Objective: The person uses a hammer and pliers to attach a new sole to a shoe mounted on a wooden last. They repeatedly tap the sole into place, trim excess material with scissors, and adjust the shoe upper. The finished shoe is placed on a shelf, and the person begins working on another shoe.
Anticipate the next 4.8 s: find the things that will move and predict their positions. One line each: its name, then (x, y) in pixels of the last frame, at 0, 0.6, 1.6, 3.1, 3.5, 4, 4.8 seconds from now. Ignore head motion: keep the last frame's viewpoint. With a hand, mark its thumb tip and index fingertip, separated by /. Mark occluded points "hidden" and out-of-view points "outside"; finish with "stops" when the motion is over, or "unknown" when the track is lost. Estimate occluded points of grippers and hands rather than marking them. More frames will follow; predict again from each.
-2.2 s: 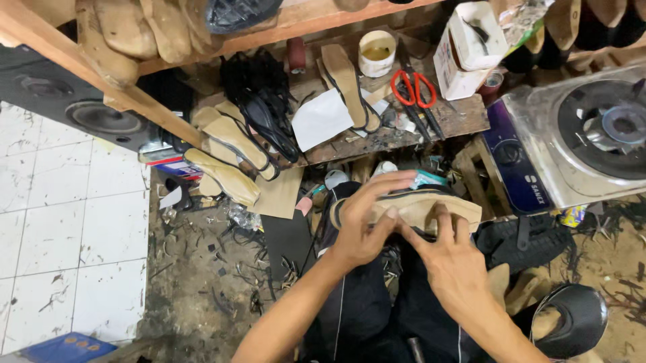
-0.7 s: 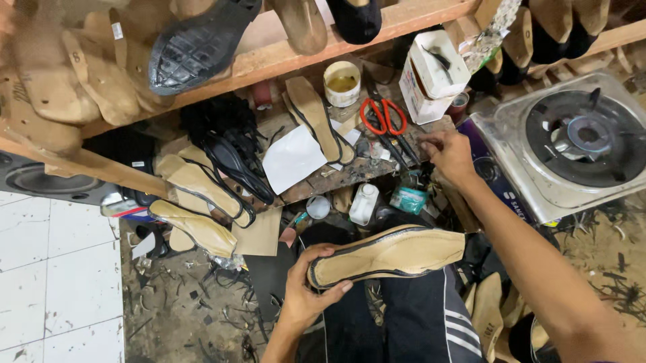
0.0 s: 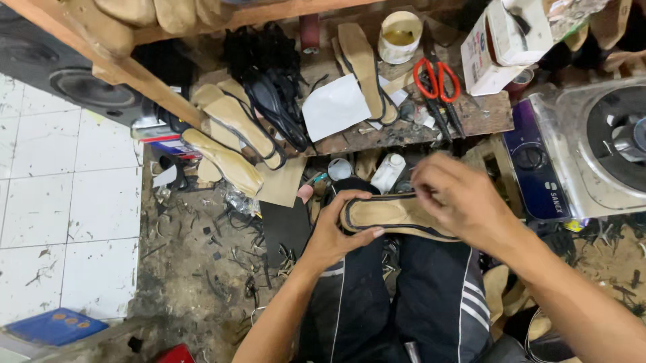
wooden shoe last with insole: (399, 216) (427, 224) (429, 220) (425, 225) (430, 228) (440, 240) (422, 298)
cobbler's hammer: (412, 353) (412, 353) (412, 353) (455, 282) (395, 247) (416, 354) hidden
left hand: (378, 234)/(367, 198) (370, 243)/(359, 206) (367, 241)/(360, 203) (375, 243)/(367, 207) (378, 243)/(370, 207) (426, 247)/(474, 226) (431, 324)/(455, 263)
right hand: (424, 194)/(427, 185) (359, 220)/(356, 213) (364, 232)/(347, 218) (400, 285)/(405, 272) (396, 282)/(401, 267) (480, 352)/(476, 330) (399, 342)/(431, 305)

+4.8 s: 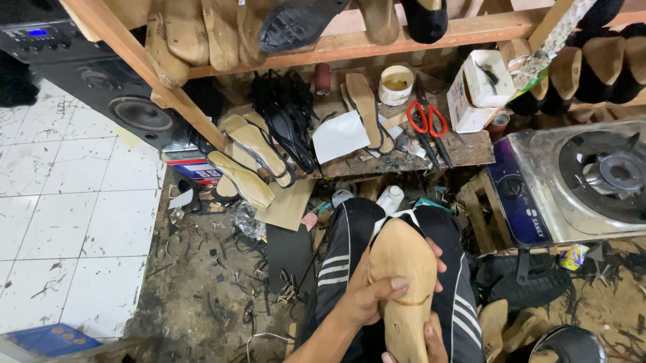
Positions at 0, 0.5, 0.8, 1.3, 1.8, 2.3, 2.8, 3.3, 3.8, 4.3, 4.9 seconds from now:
wooden shoe last with insole: (404, 287) (395, 273) (340, 248) (325, 264) (339, 268) (357, 321) (357, 339) (341, 342) (341, 340) (406, 293) (295, 228)
red-handled scissors: (425, 114) (425, 114) (425, 114) (413, 107) (445, 192) (407, 316) (406, 323) (408, 322) (411, 319) (530, 320) (410, 300)
left hand: (400, 281)/(425, 242) (387, 262)/(393, 218) (326, 213)/(328, 208) (314, 247)/(318, 243) (334, 240)/(336, 234) (355, 281)/(359, 266) (364, 303)/(369, 281) (364, 322)/(365, 303) (362, 319)/(362, 300) (333, 279)/(318, 248) (362, 275)/(344, 243)
right hand: (386, 344)/(416, 306) (398, 308)/(412, 276) (381, 303)/(366, 272) (410, 114)/(416, 98) (419, 204)/(428, 199) (401, 328)/(407, 294) (400, 327)/(407, 308) (397, 331)/(408, 319) (403, 330)/(417, 325) (483, 313)/(497, 293) (409, 313)/(391, 301)

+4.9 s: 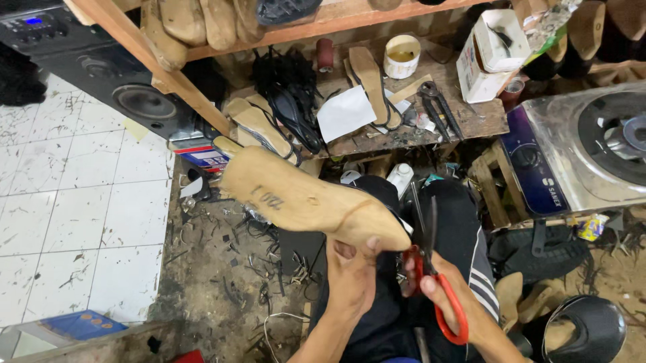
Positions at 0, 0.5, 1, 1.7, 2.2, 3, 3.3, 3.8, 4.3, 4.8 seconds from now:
wooden shoe last with insole: (308, 200) (300, 199) (294, 201) (297, 185) (349, 187) (401, 219) (399, 217) (397, 212) stops
red-handled scissors: (426, 267) (418, 277) (415, 280) (427, 228) (428, 94) (435, 103) stops
black shoe upper: hidden hidden hidden hidden hidden hidden hidden hidden (616, 282) (574, 278)
stack of black shoe uppers: (583, 329) (583, 329) (583, 329) (583, 329) (583, 329) (583, 329) (583, 329) (574, 327) (612, 277) (589, 276)
left hand: (377, 243)/(357, 214) (368, 246)/(345, 215) (363, 256)/(345, 223) (355, 234)/(338, 208) (381, 220)/(367, 205) (400, 260)/(403, 245) (321, 215)/(324, 205) (401, 266)/(402, 252) (553, 290)/(553, 265) (532, 289)/(520, 279)
right hand: (426, 278)/(407, 268) (401, 276)/(416, 280) (400, 277)/(407, 275) (413, 224)/(424, 226) (420, 92)/(434, 78) (454, 228)/(462, 242) (461, 222)/(471, 233) (548, 316)/(556, 318) (616, 332)/(587, 296) (569, 312)/(565, 290)

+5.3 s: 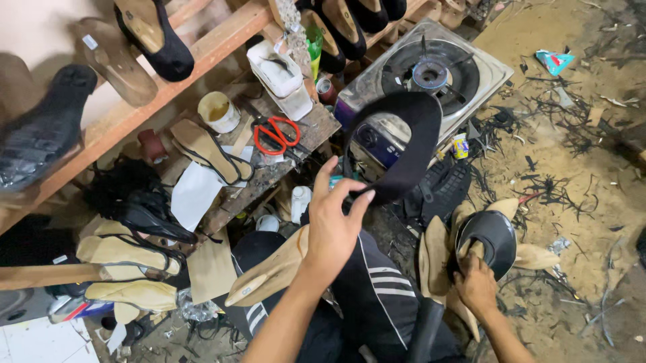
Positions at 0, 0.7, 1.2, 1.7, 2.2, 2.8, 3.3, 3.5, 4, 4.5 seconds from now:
black shoe upper: (399, 144) (426, 82) (441, 187) (341, 238) (321, 248) (304, 250) (309, 250) (286, 249) (299, 252) (300, 251)
stack of black shoe uppers: (487, 244) (492, 250) (474, 265) stops
left hand: (369, 193)/(360, 185) (409, 110)/(401, 105) (367, 250)/(378, 243) (266, 310)/(233, 278) (265, 325)/(237, 304) (254, 334)/(225, 314) (258, 324)/(225, 302) (208, 341)/(183, 320) (236, 314)/(229, 294) (244, 307)/(232, 288)
right hand: (450, 264)/(470, 237) (450, 270)/(453, 248) (510, 188)/(481, 172) (428, 201)/(415, 198) (392, 192)/(380, 193) (364, 191)/(361, 196) (365, 191)/(362, 198) (375, 189)/(376, 200) (358, 213)/(365, 213) (369, 204)/(370, 206)

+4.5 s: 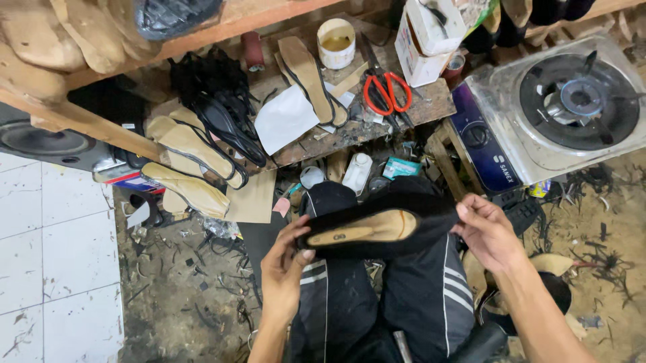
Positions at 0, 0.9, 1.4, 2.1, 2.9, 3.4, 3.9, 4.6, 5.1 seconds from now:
wooden shoe last with insole: (365, 228) (413, 249) (401, 246) (346, 251) (296, 197) (279, 185) (279, 187) (304, 216) (329, 238)
red-handled scissors: (385, 88) (385, 88) (385, 88) (385, 88) (385, 88) (368, 63) (374, 61) stops
metal pincers: (397, 115) (397, 115) (397, 115) (397, 115) (397, 115) (397, 115) (378, 89) (454, 302) (413, 313)
black shoe upper: (382, 224) (410, 238) (410, 239) (395, 243) (308, 196) (291, 185) (292, 187) (319, 206) (339, 228)
left hand: (312, 253)/(308, 230) (354, 291)/(345, 253) (348, 278)/(339, 244) (454, 291)/(475, 263) (293, 167)/(273, 131) (276, 177)/(255, 146) (280, 174)/(258, 140) (310, 191)/(291, 143) (331, 218)/(313, 173)
right hand: (466, 208)/(465, 211) (489, 220)/(489, 224) (490, 217)/(490, 221) (526, 259)/(500, 251) (387, 116)/(387, 107) (366, 64)/(373, 53) (373, 99)/(384, 82) (477, 305)/(415, 279) (419, 360)/(395, 320)

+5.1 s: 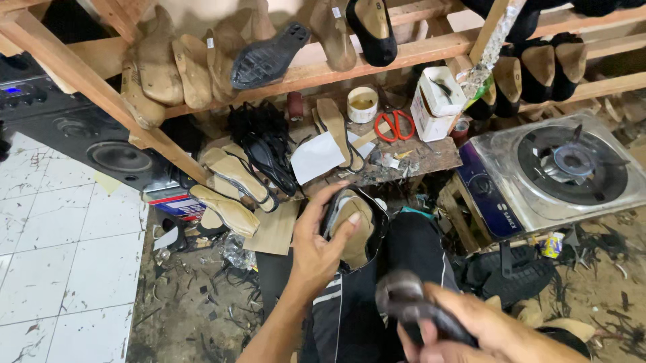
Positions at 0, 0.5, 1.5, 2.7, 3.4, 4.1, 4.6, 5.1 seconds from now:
wooden shoe last with insole: (353, 230) (383, 266) (351, 245) (381, 294) (369, 295) (354, 250) (362, 274) outside
metal pincers: (419, 308) (424, 256) (371, 246) (444, 269) (415, 337) outside outside hidden
black shoe upper: (360, 228) (387, 261) (354, 238) (386, 294) (376, 290) (357, 254) (358, 263) outside
left hand: (355, 220)/(344, 184) (388, 264)/(389, 231) (352, 250)/(359, 201) (385, 272)/(385, 238) (341, 267)/(340, 217) (332, 238)/(344, 229) (345, 263)/(349, 244) outside/(358, 338)
right hand: (423, 340)/(403, 311) (421, 296)/(419, 270) (368, 274)/(382, 258) (451, 272)/(441, 263) (455, 321)/(443, 297) (426, 305)/(414, 272) (424, 295)/(415, 270) (430, 361)/(432, 346)

